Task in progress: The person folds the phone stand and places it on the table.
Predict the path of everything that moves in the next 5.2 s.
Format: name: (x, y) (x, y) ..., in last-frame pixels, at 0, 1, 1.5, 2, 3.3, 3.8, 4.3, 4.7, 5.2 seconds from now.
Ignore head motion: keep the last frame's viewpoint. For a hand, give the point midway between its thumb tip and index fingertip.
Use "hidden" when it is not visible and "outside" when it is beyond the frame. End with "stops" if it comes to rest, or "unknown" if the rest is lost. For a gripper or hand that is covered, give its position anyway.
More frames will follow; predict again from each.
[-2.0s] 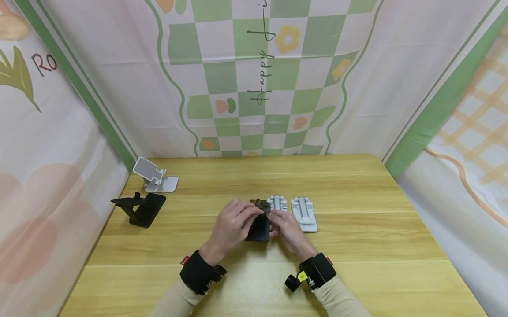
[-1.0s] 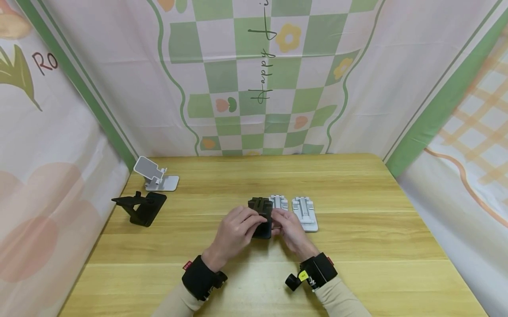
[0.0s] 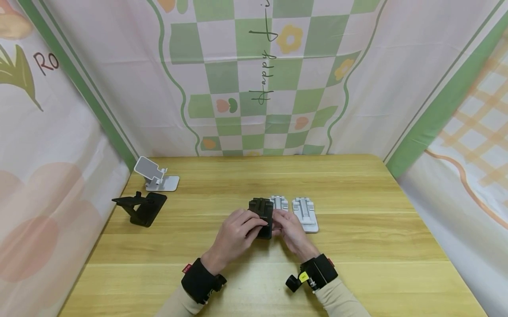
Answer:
left hand: (272, 227) (254, 209) (254, 209) (254, 213) (257, 214) (257, 214) stops

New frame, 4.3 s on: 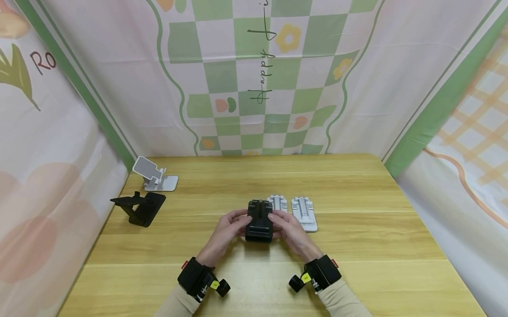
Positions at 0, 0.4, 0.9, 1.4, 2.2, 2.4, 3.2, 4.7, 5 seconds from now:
black folding phone stand: (260, 220) (260, 220) (259, 221) (259, 222) (267, 219) (275, 218) (316, 214) (330, 214) (328, 216)
left hand: (257, 214) (258, 216) (258, 217) (257, 218) (252, 217) (246, 216) (208, 211) (142, 202) (137, 200)
right hand: (276, 214) (275, 215) (275, 217) (275, 217) (287, 213) (295, 211) (334, 207) (346, 205) (345, 209)

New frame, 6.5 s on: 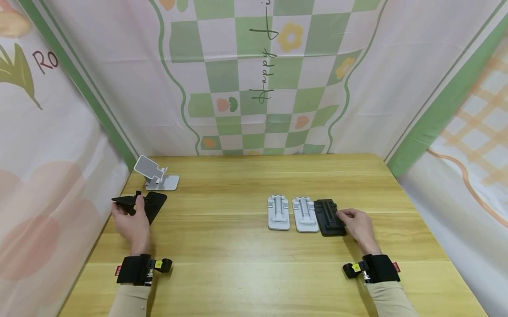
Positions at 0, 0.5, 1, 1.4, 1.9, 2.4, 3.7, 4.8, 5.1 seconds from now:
black folding phone stand: (141, 205) (142, 206) (148, 201) (163, 193) (191, 199) (205, 202) (251, 229) (258, 246) (257, 243)
left hand: (131, 198) (135, 198) (140, 195) (154, 189) (181, 194) (195, 196) (244, 217) (256, 232) (256, 225)
right hand: (348, 214) (349, 213) (352, 209) (344, 201) (328, 200) (313, 198) (276, 218) (268, 245) (269, 242)

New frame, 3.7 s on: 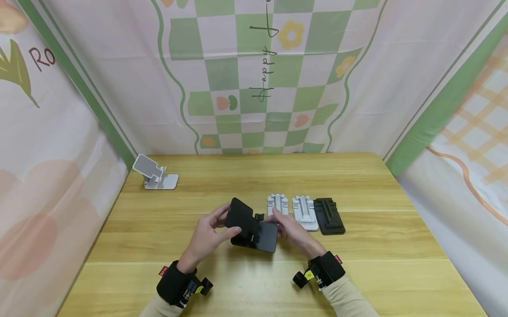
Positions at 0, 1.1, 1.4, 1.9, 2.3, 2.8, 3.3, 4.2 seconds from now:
black folding phone stand: (251, 228) (258, 245) (257, 242) (254, 234) stops
left hand: (244, 216) (256, 231) (256, 224) (255, 219) (258, 219) stops
right hand: (276, 216) (268, 243) (269, 241) (271, 232) stops

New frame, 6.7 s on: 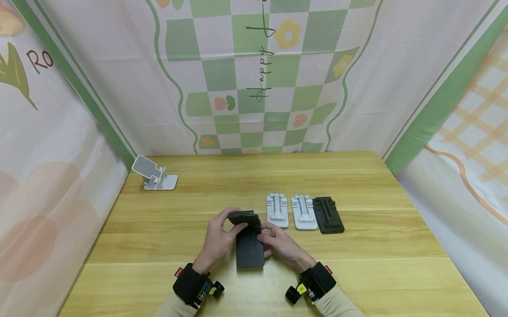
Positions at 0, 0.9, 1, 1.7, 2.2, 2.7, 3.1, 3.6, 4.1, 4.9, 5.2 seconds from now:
black folding phone stand: (248, 237) (249, 235) (249, 235) (249, 235) (249, 234) (249, 230) (251, 223) (251, 222) stops
left hand: (254, 220) (250, 213) (250, 214) (250, 218) (250, 219) (251, 223) (254, 230) (255, 231) (256, 235) (250, 219) (248, 212)
right hand: (264, 236) (266, 234) (266, 234) (266, 231) (264, 230) (265, 225) (268, 218) (269, 217) (269, 216) (274, 214) (274, 215)

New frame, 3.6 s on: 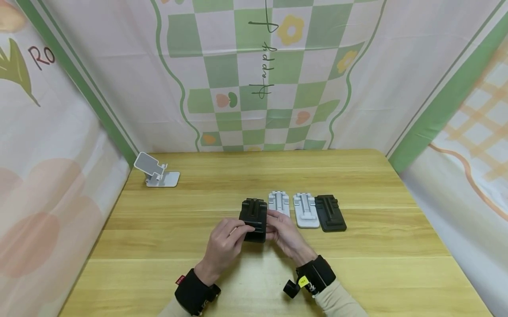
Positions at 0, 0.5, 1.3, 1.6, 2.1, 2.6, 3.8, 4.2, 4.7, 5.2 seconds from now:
black folding phone stand: (253, 220) (255, 220) (257, 218) (257, 218) (254, 220) (255, 219) (255, 219) (255, 220) (251, 214) (251, 201)
left hand: (257, 229) (258, 233) (252, 216) (250, 210) (252, 213) (253, 213) (253, 215) (253, 215) (248, 208) (251, 196)
right hand: (271, 214) (271, 214) (276, 212) (276, 213) (274, 213) (276, 211) (272, 215) (273, 216) (274, 221) (273, 235)

